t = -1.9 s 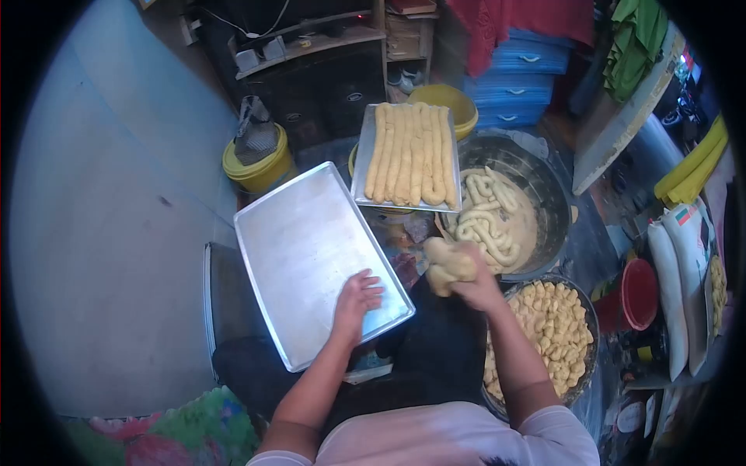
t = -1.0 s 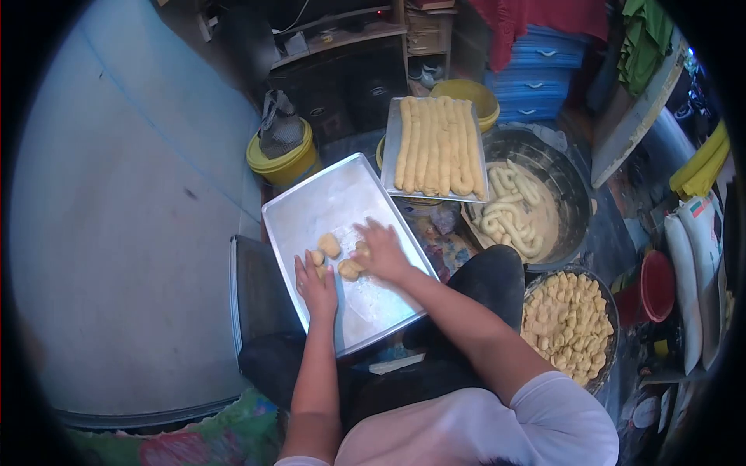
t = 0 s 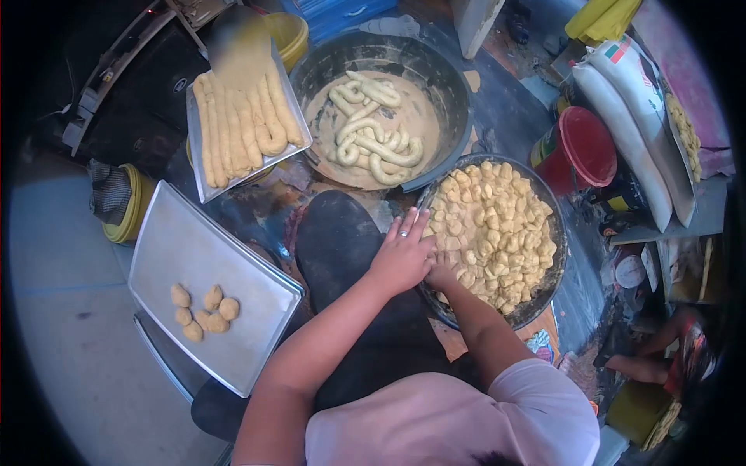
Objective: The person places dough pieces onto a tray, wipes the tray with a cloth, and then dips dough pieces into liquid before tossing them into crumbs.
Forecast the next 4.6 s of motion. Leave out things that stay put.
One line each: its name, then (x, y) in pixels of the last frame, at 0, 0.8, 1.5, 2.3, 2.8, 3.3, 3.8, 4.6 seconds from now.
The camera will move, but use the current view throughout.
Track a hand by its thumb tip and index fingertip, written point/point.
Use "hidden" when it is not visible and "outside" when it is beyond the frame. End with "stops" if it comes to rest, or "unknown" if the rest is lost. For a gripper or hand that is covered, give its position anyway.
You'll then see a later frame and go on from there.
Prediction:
handful of dough pieces: hidden hidden hidden (450, 275) (449, 271) (461, 253) (455, 223) (198, 294)
left hand: (430, 258)/(432, 233) (424, 241)/(417, 226) (417, 238)/(409, 227) (416, 239)/(408, 230) (417, 240)/(407, 231) (415, 240)/(407, 232) (406, 230)/(403, 214) (198, 296)/(178, 284)
right hand: (418, 271)/(426, 247) (452, 246)/(452, 227) (417, 261)/(426, 243) (437, 292)/(438, 266) (443, 304)/(435, 270) (455, 260)/(464, 240) (446, 235)/(453, 215) (220, 323)/(185, 298)

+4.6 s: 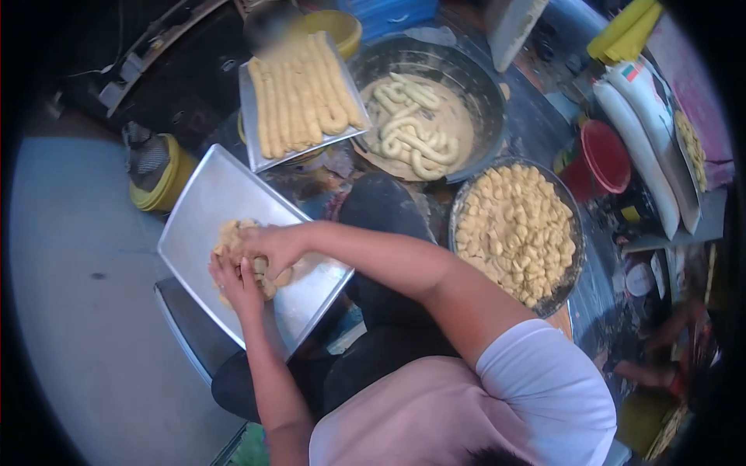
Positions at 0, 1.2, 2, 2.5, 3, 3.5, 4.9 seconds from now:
handful of dough pieces: hidden hidden (468, 240) (468, 242) (471, 231) (255, 294) hidden
left hand: (245, 258)/(224, 245) (453, 205)/(449, 194) (454, 221)/(445, 207) (454, 222)/(446, 210) (469, 218)/(462, 206) (260, 304)/(244, 283) (180, 247)/(176, 242)
right hand: (272, 282)/(234, 256) (412, 238)/(406, 230) (455, 254)/(459, 231) (464, 253)/(464, 240) (462, 241)/(464, 233) (278, 308)/(261, 298) (196, 234)/(182, 230)

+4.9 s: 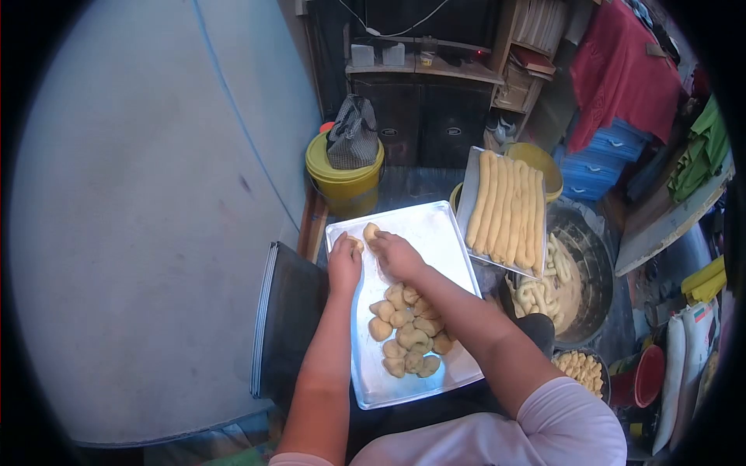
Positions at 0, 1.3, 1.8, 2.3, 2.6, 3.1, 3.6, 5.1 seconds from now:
round dough piece: hidden hidden hidden hidden (376, 290) (365, 276) stops
oblong dough piece: hidden hidden hidden hidden (420, 287) (385, 263) stops
left hand: (356, 247)/(354, 240) (386, 245)/(388, 226) (409, 237)/(410, 221) (404, 280)/(399, 267) (378, 288)/(370, 281) (363, 276)/(358, 261) (370, 277)/(362, 260) (415, 270)/(413, 256)
right hand: (383, 253)/(372, 238) (407, 242)/(401, 217) (430, 231)/(430, 212) (423, 248)/(426, 227) (416, 298)/(415, 283) (386, 277)/(387, 253) (406, 262)/(413, 242) (437, 257)/(442, 236)

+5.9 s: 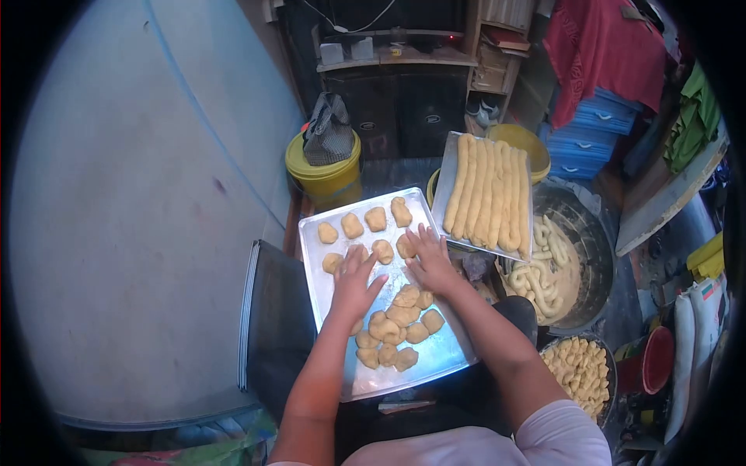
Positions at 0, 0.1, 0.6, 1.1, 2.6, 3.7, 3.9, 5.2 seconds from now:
oblong dough piece: hidden hidden hidden hidden hidden (388, 345) (398, 311) (401, 315)
left hand: (383, 274)/(375, 252) (370, 303)/(363, 285) (346, 301)/(341, 285) (346, 302)/(337, 287) (400, 291)/(394, 273) (354, 343)/(348, 328) (373, 343)/(371, 327) (391, 389)/(384, 369)
right hand: (411, 257)/(410, 231) (412, 283)/(405, 259) (374, 298)/(381, 288) (366, 300)/(360, 279) (422, 278)/(425, 267) (397, 356)/(391, 338) (400, 322)/(407, 310) (411, 378)/(415, 338)

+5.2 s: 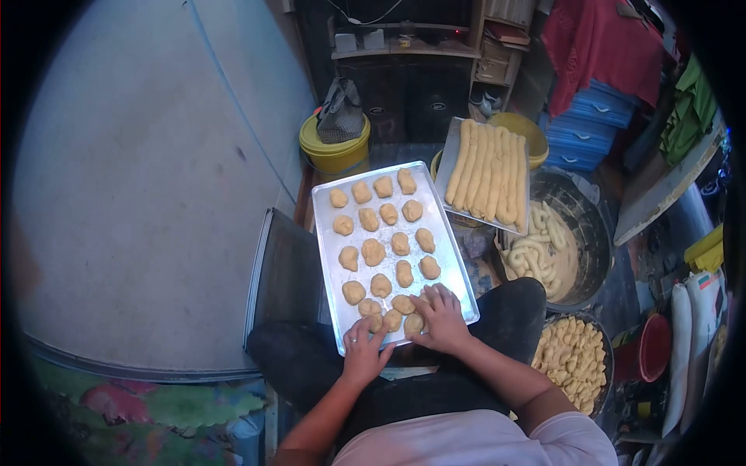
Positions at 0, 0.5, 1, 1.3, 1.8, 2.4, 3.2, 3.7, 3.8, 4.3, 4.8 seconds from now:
left hand: (392, 345)/(386, 323) (379, 341)/(369, 322) (396, 330)/(392, 312) (395, 331)/(390, 313) (375, 293)/(364, 274) (375, 308)/(371, 294) (361, 324)/(349, 305) (364, 324)/(357, 310) (366, 321)/(361, 308) (394, 321)/(391, 306) (397, 319)/(393, 305)
right hand: (412, 333)/(417, 292) (438, 313)/(425, 299) (445, 315)/(435, 311) (457, 307)/(453, 303) (577, 333)/(579, 310) (431, 307)/(431, 294) (397, 307)/(396, 296) (389, 327)/(392, 316) (390, 325)/(393, 314) (431, 310)/(429, 292) (419, 313)/(407, 294)

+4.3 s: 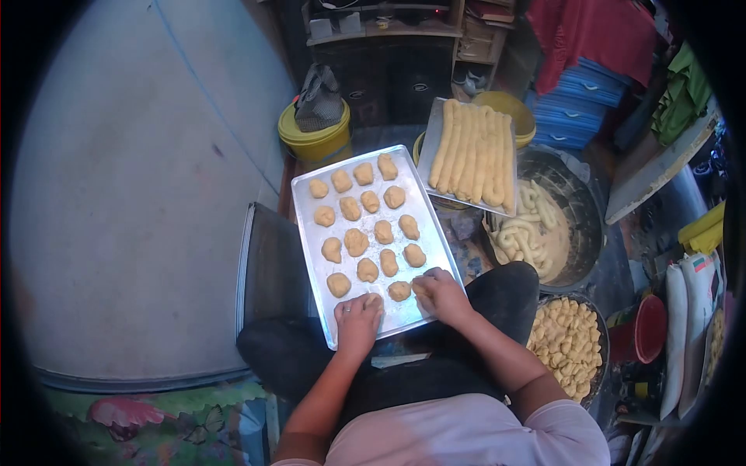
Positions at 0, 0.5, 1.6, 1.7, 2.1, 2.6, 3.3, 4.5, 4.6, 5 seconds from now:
left hand: (380, 312)/(377, 297) (383, 310)/(379, 296) (385, 232)/(376, 215) (379, 224)/(370, 209) (373, 207)/(367, 191) (360, 251)/(350, 232) (337, 254)/(322, 235) (370, 280)/(361, 260) (376, 272)/(366, 252) (395, 274)/(388, 256)
right hand: (418, 299)/(415, 281) (406, 303)/(392, 284) (398, 207)/(404, 188) (395, 204)/(401, 183) (392, 196)/(398, 177) (403, 225)/(404, 205) (394, 269)/(385, 250) (415, 260)/(411, 243) stops

